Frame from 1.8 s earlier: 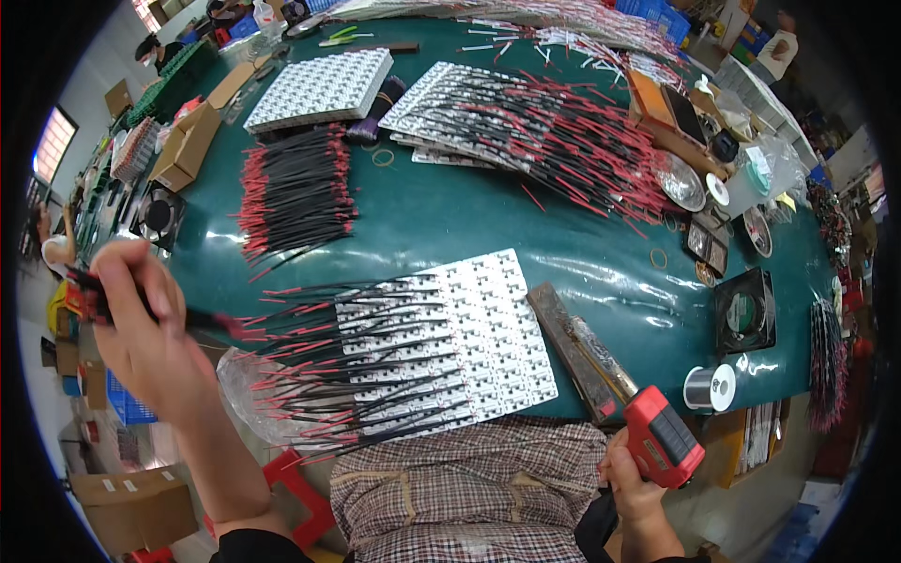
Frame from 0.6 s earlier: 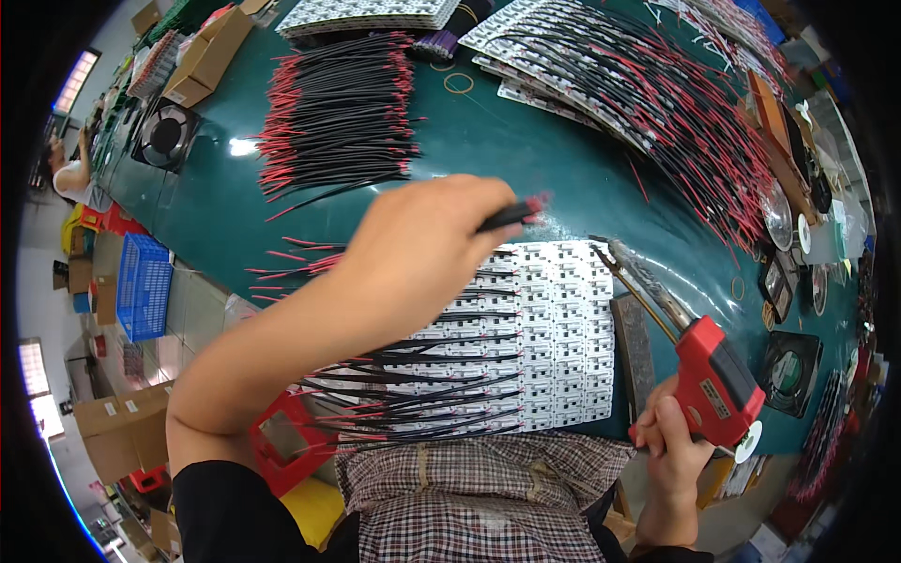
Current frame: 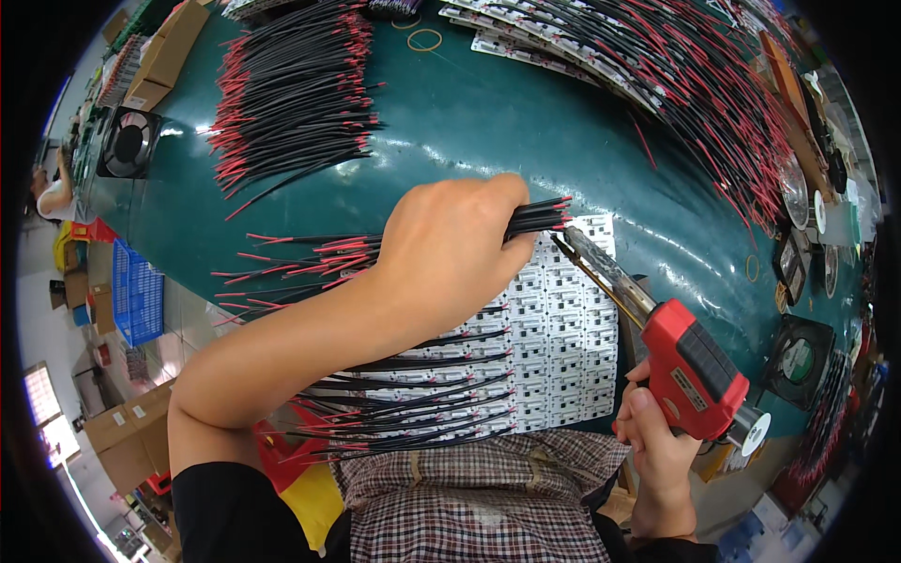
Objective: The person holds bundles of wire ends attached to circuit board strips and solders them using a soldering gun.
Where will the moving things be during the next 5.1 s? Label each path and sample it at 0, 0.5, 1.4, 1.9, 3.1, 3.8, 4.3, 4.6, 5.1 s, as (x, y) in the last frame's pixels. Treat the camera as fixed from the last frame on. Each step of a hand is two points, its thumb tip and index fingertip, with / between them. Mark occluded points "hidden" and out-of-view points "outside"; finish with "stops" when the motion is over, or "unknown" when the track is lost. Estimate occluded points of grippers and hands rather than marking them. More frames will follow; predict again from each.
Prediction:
red soldering gun: (684, 355) (680, 352) (682, 362) (701, 366) (678, 379) (683, 384) (676, 385) (691, 388) (699, 392)
small bundle of black and red wires: (450, 232) (456, 235) (463, 220) (464, 218) (463, 246) (465, 249) (471, 238) (470, 236) (466, 222)
left hand: (523, 234)/(502, 217) (518, 234)/(501, 218) (523, 223)/(507, 218) (529, 219)/(510, 213) (524, 249)/(500, 241) (528, 246)/(502, 243) (523, 240)/(506, 241) (524, 240)/(506, 239) (539, 205)/(518, 201)
right hand: (633, 386)/(635, 369) (630, 381)/(631, 373) (630, 390)/(627, 390) (644, 396)/(642, 390) (624, 410)/(628, 391) (628, 413)/(632, 392) (624, 414)/(624, 403) (633, 416)/(635, 405) (643, 417)/(642, 409)

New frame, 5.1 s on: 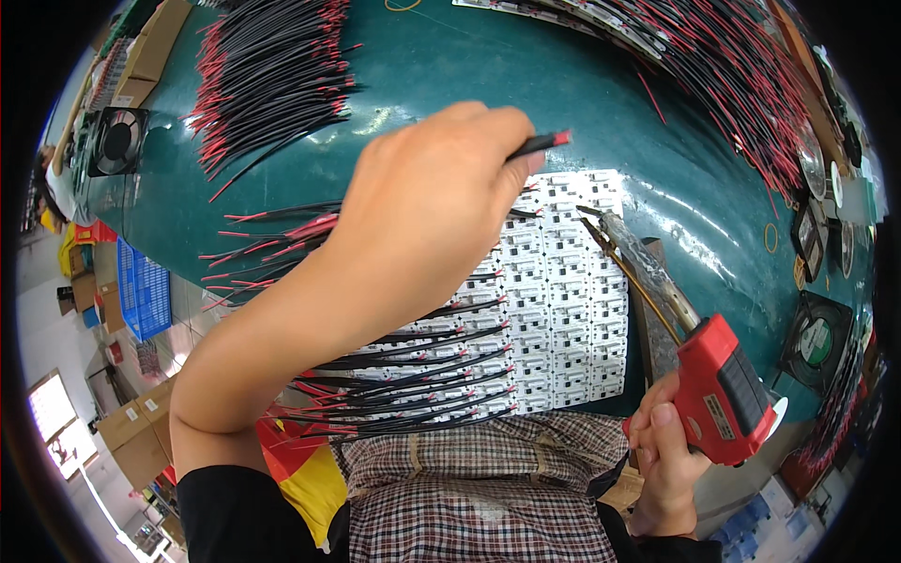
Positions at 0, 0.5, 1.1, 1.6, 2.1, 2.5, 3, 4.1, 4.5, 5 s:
red soldering gun: (718, 374) (694, 387) (687, 380) (691, 386) (701, 389) (687, 371) (692, 380) (687, 397) (679, 394) (686, 400)
small bundle of black and red wires: (450, 180) (448, 242) (451, 243) (457, 237) (456, 237) (451, 231) (414, 238) (453, 270) stops
left hand: (532, 157)/(509, 155) (525, 246)/(504, 229) (523, 247)/(503, 230) (526, 239)/(507, 228) (525, 240)/(504, 237) (521, 239)/(519, 213) (524, 219)/(498, 199) (519, 266)/(512, 256) stops
right hand: (657, 400)/(655, 391) (634, 417)/(642, 389) (627, 412)/(629, 404) (629, 416)/(630, 406) (638, 419)/(640, 407) (633, 396)/(638, 388) (641, 407)/(645, 393) (629, 426)/(630, 411) (622, 426)/(623, 411) (627, 427)/(631, 413)

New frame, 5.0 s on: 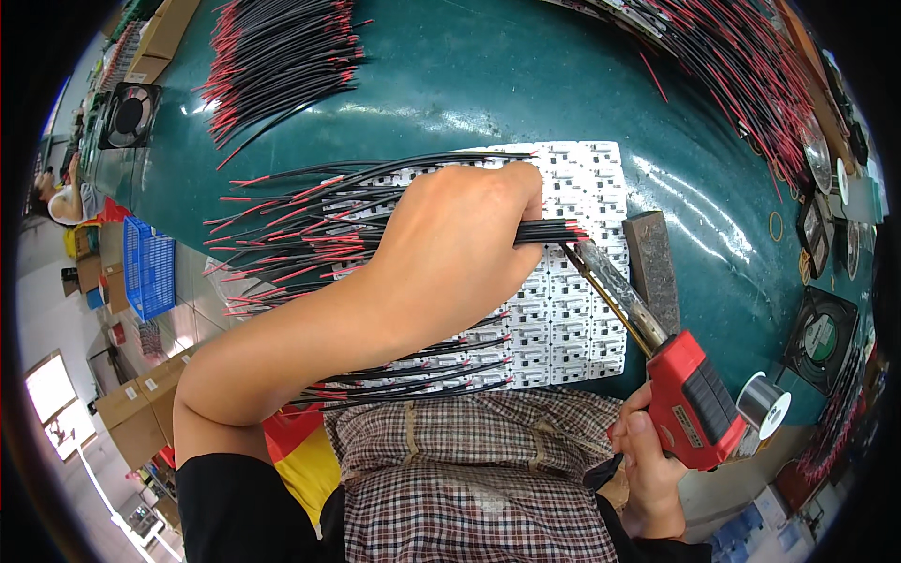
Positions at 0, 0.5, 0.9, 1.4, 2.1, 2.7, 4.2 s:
red soldering gun: (687, 386) (679, 385) (688, 385) (691, 365) (691, 369) (688, 375) (673, 402)
small bundle of black and red wires: (458, 236) (461, 227) (453, 227) (459, 221) (455, 253) (444, 259) (447, 258)
left hand: (523, 234)/(510, 225) (530, 232)/(519, 212) (528, 237)/(514, 223) (544, 220)/(536, 197) (545, 260)/(524, 243) (545, 264)/(523, 245) (522, 262)/(514, 243)
right hand: (625, 410)/(630, 397) (620, 414)/(628, 405) (627, 413)/(629, 409) (642, 388)/(640, 391) (643, 394)/(641, 390) (636, 396)/(639, 390) (613, 426)/(618, 413)

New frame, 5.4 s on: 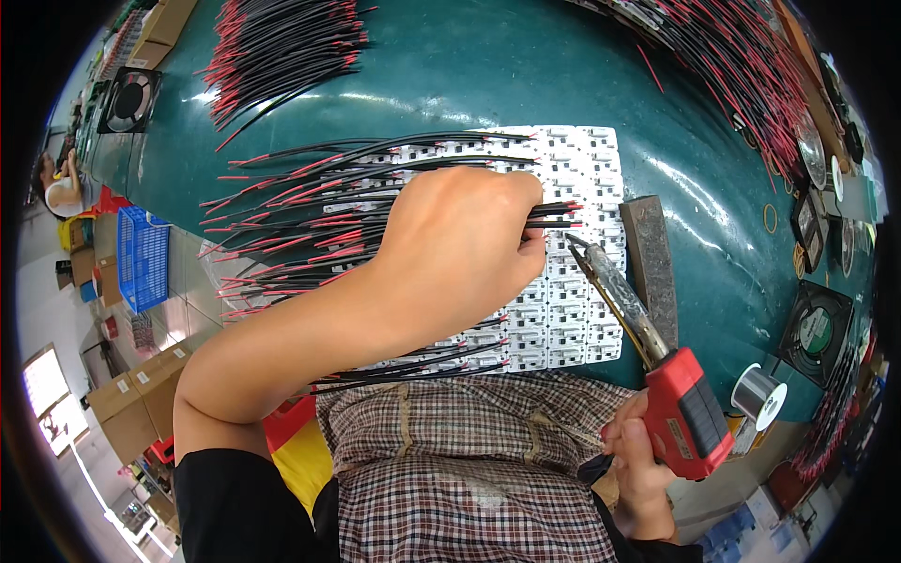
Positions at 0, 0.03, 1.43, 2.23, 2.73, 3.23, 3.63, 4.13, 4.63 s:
red soldering gun: (683, 400) (683, 398) (665, 413) (670, 417) (681, 418) (665, 431) (657, 426) (658, 430) (670, 430)
small bundle of black and red wires: (453, 222) (453, 222) (453, 266) (459, 255) (455, 256) (452, 284) (454, 285) (457, 276) (457, 276)
left hand: (530, 235)/(514, 225) (530, 236)/(515, 224) (516, 269)/(516, 253) (531, 269)/(513, 256) (534, 253)/(520, 237) (529, 288)/(516, 279) (525, 289)/(511, 279) (526, 291)/(517, 273) (523, 291)/(518, 270)
right hand: (618, 423)/(622, 416) (620, 423)/(623, 416) (596, 438)/(601, 426) (609, 437)/(617, 434) (618, 436)/(624, 424) (599, 453)/(608, 431) (593, 450)/(601, 433) (595, 452)/(602, 439) (609, 450)/(616, 439)

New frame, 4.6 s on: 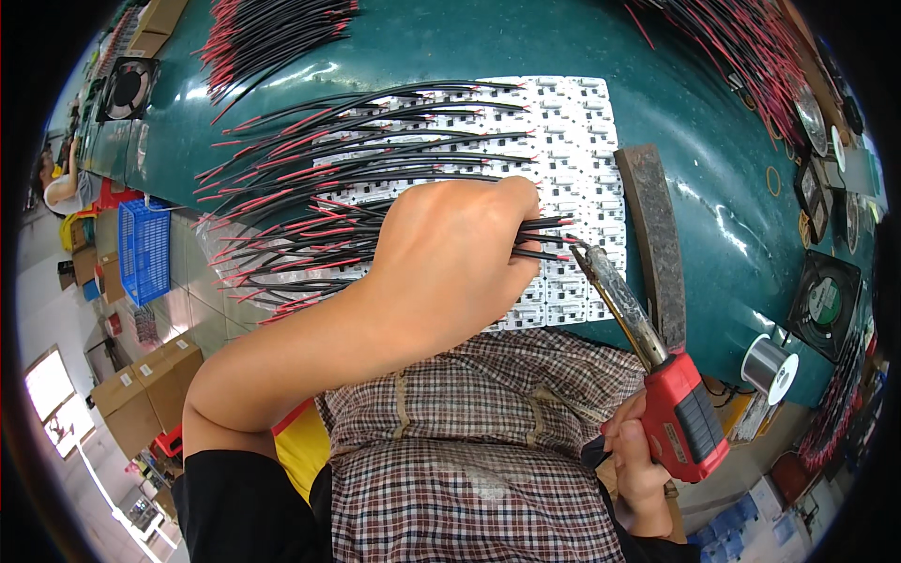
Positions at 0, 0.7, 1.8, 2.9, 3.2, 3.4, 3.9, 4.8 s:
red soldering gun: (681, 403) (678, 417) (664, 417) (682, 427) (679, 433) (669, 434) (657, 429) (659, 431)
small bundle of black and red wires: (450, 232) (442, 264) (451, 257) (448, 266) (446, 294) (445, 296) (447, 289) (457, 281)
left hand: (520, 247)/(515, 224) (527, 263)/(517, 254) (524, 264)/(507, 259) (534, 252)/(523, 235) (530, 287)/(520, 273) (519, 304)/(509, 292) (520, 296)/(511, 283) (533, 282)/(513, 283)
right hand: (617, 424)/(624, 413) (613, 438)/(620, 417) (597, 441)/(606, 425) (618, 441)/(621, 438) (613, 450)/(617, 438) (602, 453)/(610, 436) (592, 451)/(600, 438) (596, 452)/(603, 441)

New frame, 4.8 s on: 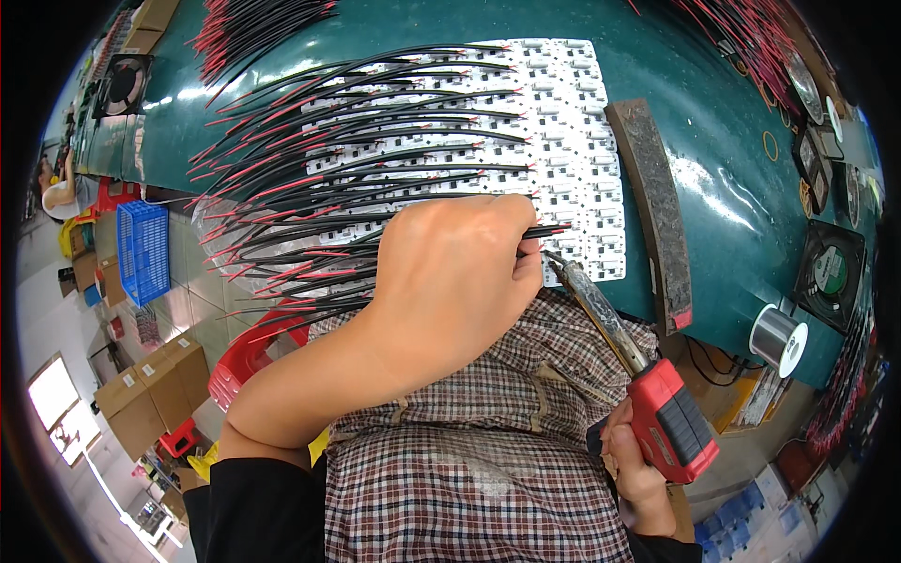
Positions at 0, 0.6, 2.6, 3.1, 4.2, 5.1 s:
red soldering gun: (667, 408) (754, 304) (667, 231) (668, 224) (683, 233) (676, 224)
small bundle of black and red wires: (450, 248) (455, 267) (98, 392) (97, 430) (384, 281) (468, 287)
left hand: (529, 247)/(509, 248) (537, 246)/(527, 243) unknown
right hand: (603, 431)/(610, 421) (686, 324)/(696, 303) (658, 225)/(693, 221) (654, 223)/(692, 219) (660, 225)/(707, 212) (647, 237)/(701, 216)

